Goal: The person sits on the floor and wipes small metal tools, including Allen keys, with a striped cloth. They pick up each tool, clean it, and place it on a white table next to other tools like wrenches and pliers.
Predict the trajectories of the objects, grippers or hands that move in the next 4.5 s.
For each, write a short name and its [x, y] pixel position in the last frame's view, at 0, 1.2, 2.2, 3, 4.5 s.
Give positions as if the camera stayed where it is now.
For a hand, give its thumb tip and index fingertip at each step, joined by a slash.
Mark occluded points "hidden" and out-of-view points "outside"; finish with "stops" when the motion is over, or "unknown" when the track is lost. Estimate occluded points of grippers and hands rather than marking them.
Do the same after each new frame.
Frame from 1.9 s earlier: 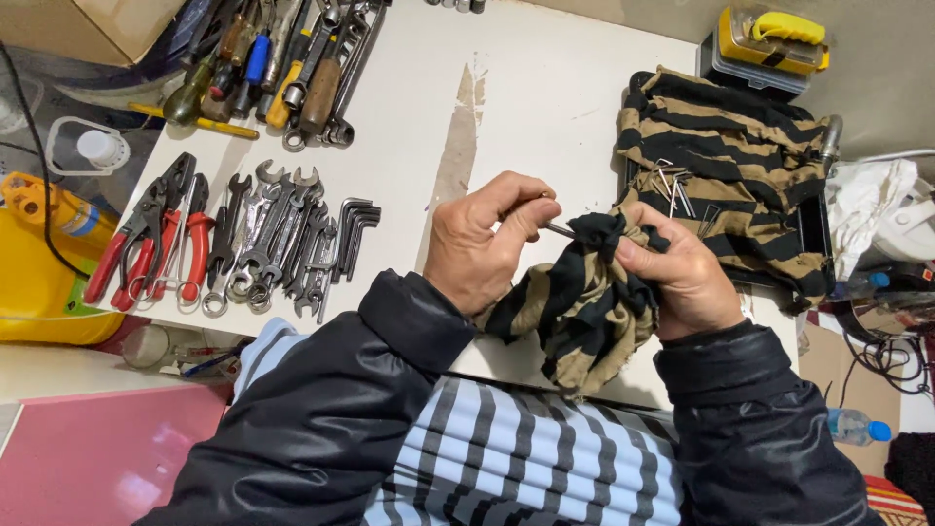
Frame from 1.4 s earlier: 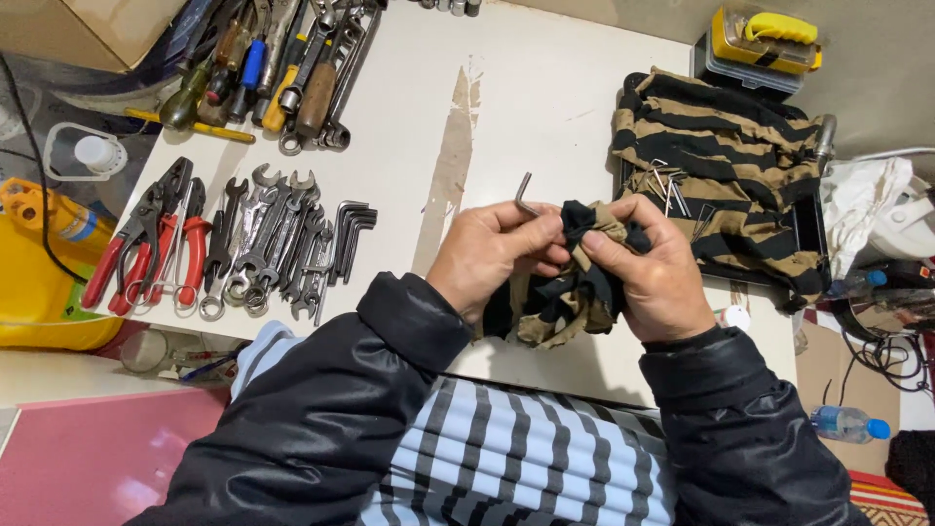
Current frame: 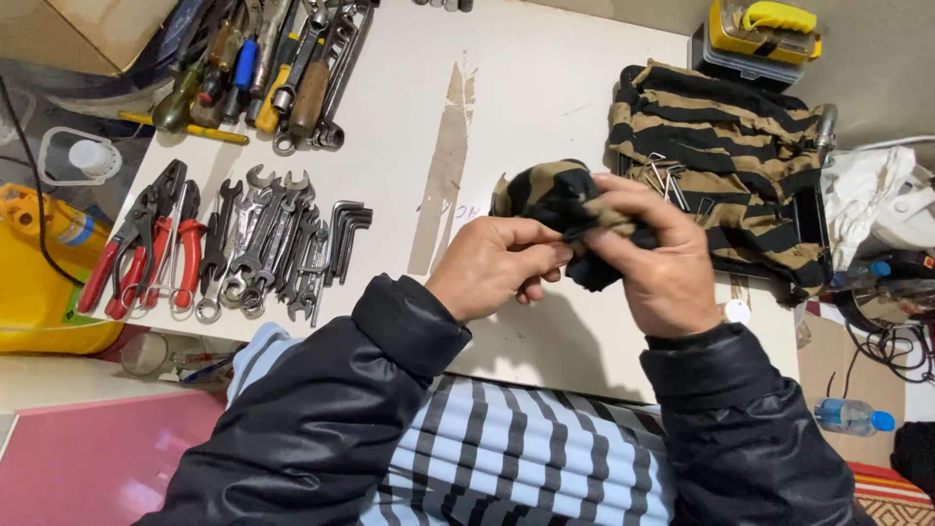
black and tan striped rag: [562, 216] [594, 267] [584, 239] [579, 238] [586, 250]
silver Allen key: [567, 237] [582, 255] [562, 238] stops
left hand: [565, 252]/[572, 243] [566, 266]/[577, 269] [558, 236]/[569, 240] [560, 235]/[573, 236] [556, 240]/[565, 234]
right hand: [585, 228]/[597, 202] [616, 209]/[618, 201] [596, 215]/[606, 198] [593, 209]/[604, 187] [585, 212]/[591, 196]

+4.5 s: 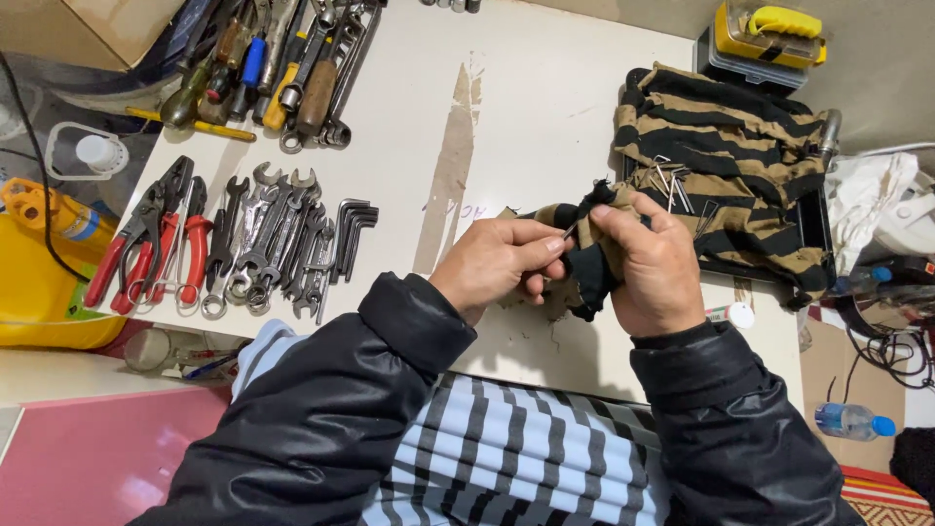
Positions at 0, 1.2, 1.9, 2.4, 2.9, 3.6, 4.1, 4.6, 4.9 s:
silver Allen key: [567, 232] [568, 230] [569, 228] [570, 227] [571, 228] hidden hidden [549, 200] [553, 207]
left hand: [560, 241]/[569, 235] [563, 239]/[572, 234] [564, 238]/[573, 228] [568, 239]/[577, 230] [570, 240]/[577, 232] [557, 236]/[569, 234] [559, 238]/[572, 235] [539, 230]/[548, 240] [540, 237]/[546, 243]
right hand: [590, 213]/[596, 197] [589, 215]/[587, 219] [588, 213]/[591, 210] [595, 208]/[599, 197] [595, 207]/[598, 198] [568, 222]/[573, 210] [578, 216]/[583, 207] [583, 208]/[597, 216] [587, 206]/[605, 217]

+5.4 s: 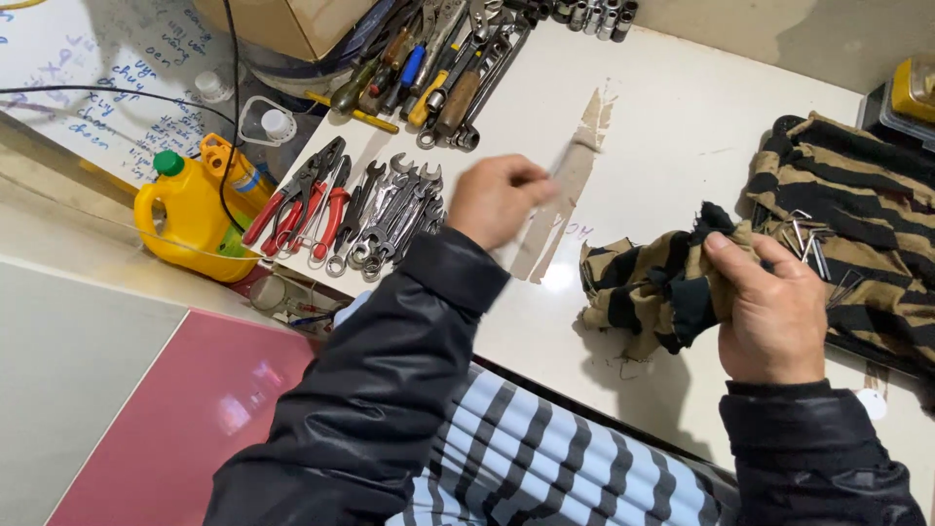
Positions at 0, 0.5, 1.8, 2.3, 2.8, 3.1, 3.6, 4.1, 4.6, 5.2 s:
black and tan striped rag: [665, 285] [662, 283] [643, 293] [633, 319] stops
left hand: [556, 187]/[553, 187] [447, 225]/[422, 211] [465, 234]/[449, 226] [552, 210]/[542, 222] [612, 235]/[595, 238] [610, 240]/[589, 244] [605, 243]/[588, 250] [605, 248]/[588, 255] [602, 255]/[584, 256] [600, 260]/[584, 254]
right hand: [713, 236]/[731, 248] [696, 235]/[702, 230] [673, 252]/[682, 247] [711, 252]/[709, 248] [839, 271]/[869, 276] [817, 281]/[830, 284] [825, 281]/[835, 287] [802, 270]/[809, 281] [804, 280]/[802, 280] [795, 266]/[800, 271]

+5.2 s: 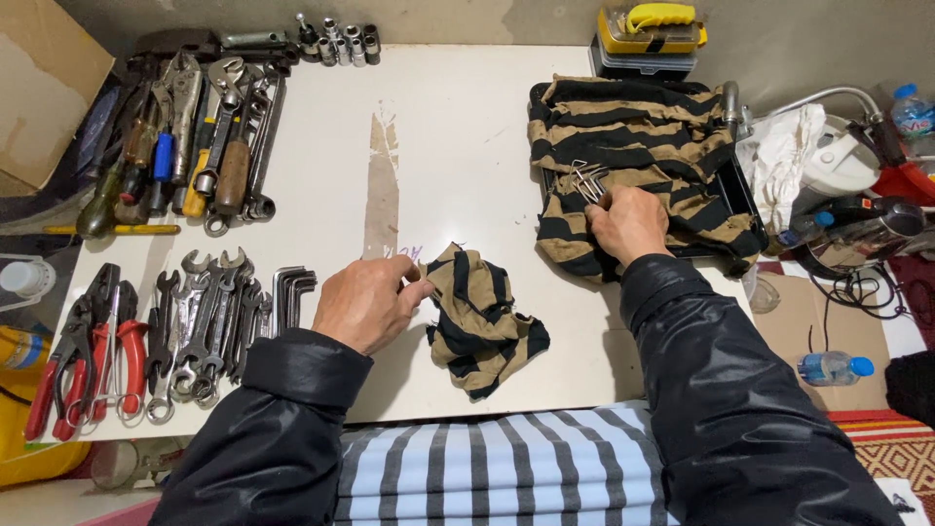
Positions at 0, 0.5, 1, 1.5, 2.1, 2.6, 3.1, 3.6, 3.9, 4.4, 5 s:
black and tan striped rag: [478, 319] [478, 319] [478, 319] [478, 319] [478, 319] [478, 319] [478, 319] [478, 319] [478, 319] [474, 332] [494, 236]
black Allen key: hidden hidden hidden hidden hidden hidden hidden hidden [478, 225] [444, 226] hidden
left hand: [425, 283]/[413, 282] [422, 288]/[412, 281] [422, 290]/[410, 282] [445, 292]/[431, 284] [440, 298]/[428, 287] [432, 300]/[417, 287] [432, 301]/[419, 287] [451, 247]/[456, 241] [480, 242]/[478, 221] [451, 230]/[459, 232] [459, 257]/[473, 254]
right hand: [594, 209]/[601, 210] [594, 215]/[597, 216] [643, 198]/[644, 194] [651, 221]/[659, 215] [623, 216]/[630, 213] [616, 214]/[613, 218] [624, 215]/[622, 215] [545, 217]/[545, 200] [493, 253]/[491, 238] [494, 357]/[482, 301] [503, 244]/[494, 213]

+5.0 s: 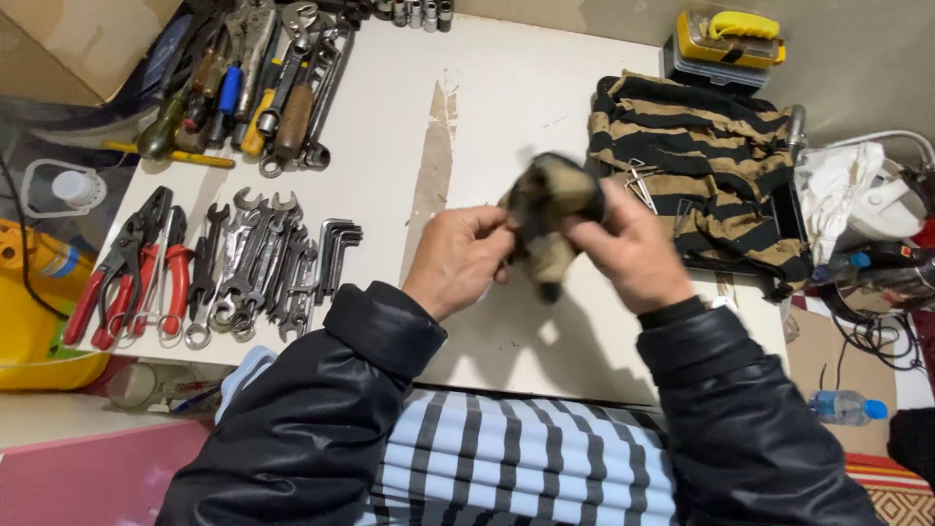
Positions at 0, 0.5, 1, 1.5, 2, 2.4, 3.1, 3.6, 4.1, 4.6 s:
black and tan striped rag: [552, 216] [537, 260] [550, 225] [534, 236] [535, 230] [584, 201] [542, 217] [557, 218] [574, 252] [578, 245]
left hand: [513, 231]/[526, 231] [502, 248]/[510, 250] [524, 238]/[524, 235] [535, 265]/[539, 254] [506, 240]/[525, 252] [516, 232]/[528, 233] [495, 228]/[499, 238] [513, 240]/[512, 245] [542, 230]/[545, 236] [528, 235]/[536, 250]
right hand: [561, 226]/[558, 193] [538, 218]/[537, 228] [550, 194]/[554, 206] [527, 217]/[537, 195] [543, 235]/[545, 201] [596, 177]/[576, 178] [551, 205]/[545, 181] [554, 215]/[549, 179] [540, 230]/[529, 194] [567, 217]/[554, 189]

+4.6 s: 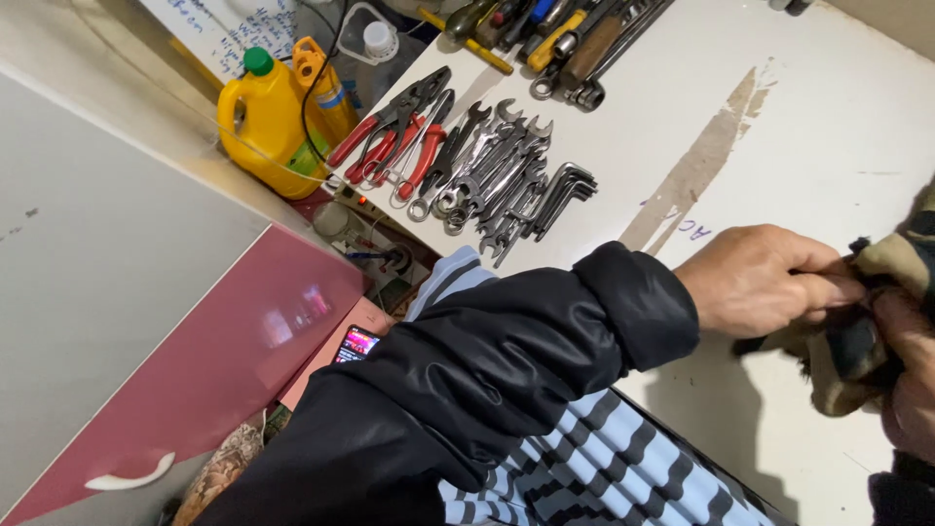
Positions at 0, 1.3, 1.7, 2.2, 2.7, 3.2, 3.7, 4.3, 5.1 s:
black and tan striped rag: [865, 329] [888, 302] [843, 328] [832, 310] [834, 337] [862, 293] [826, 355] [814, 356] [830, 346]
black Allen key: hidden [841, 266] hidden hidden hidden hidden [838, 288] [834, 282] [819, 280]
left hand: [856, 292]/[839, 312] [832, 278]/[827, 294] [821, 300]/[822, 321] [802, 294]/[799, 308] [818, 282]/[825, 296] [821, 276]/[817, 290] [831, 297]/[826, 300] [818, 297]/[800, 296] [791, 289]/[787, 304]
right hand: [878, 292]/[870, 252] [906, 284]/[886, 263] [863, 300]/[856, 302] [853, 300]/[858, 313] [888, 297]/[882, 313] [907, 295]/[895, 284] [879, 303]/[860, 302] [866, 301]/[851, 296] [860, 300]/[851, 315]

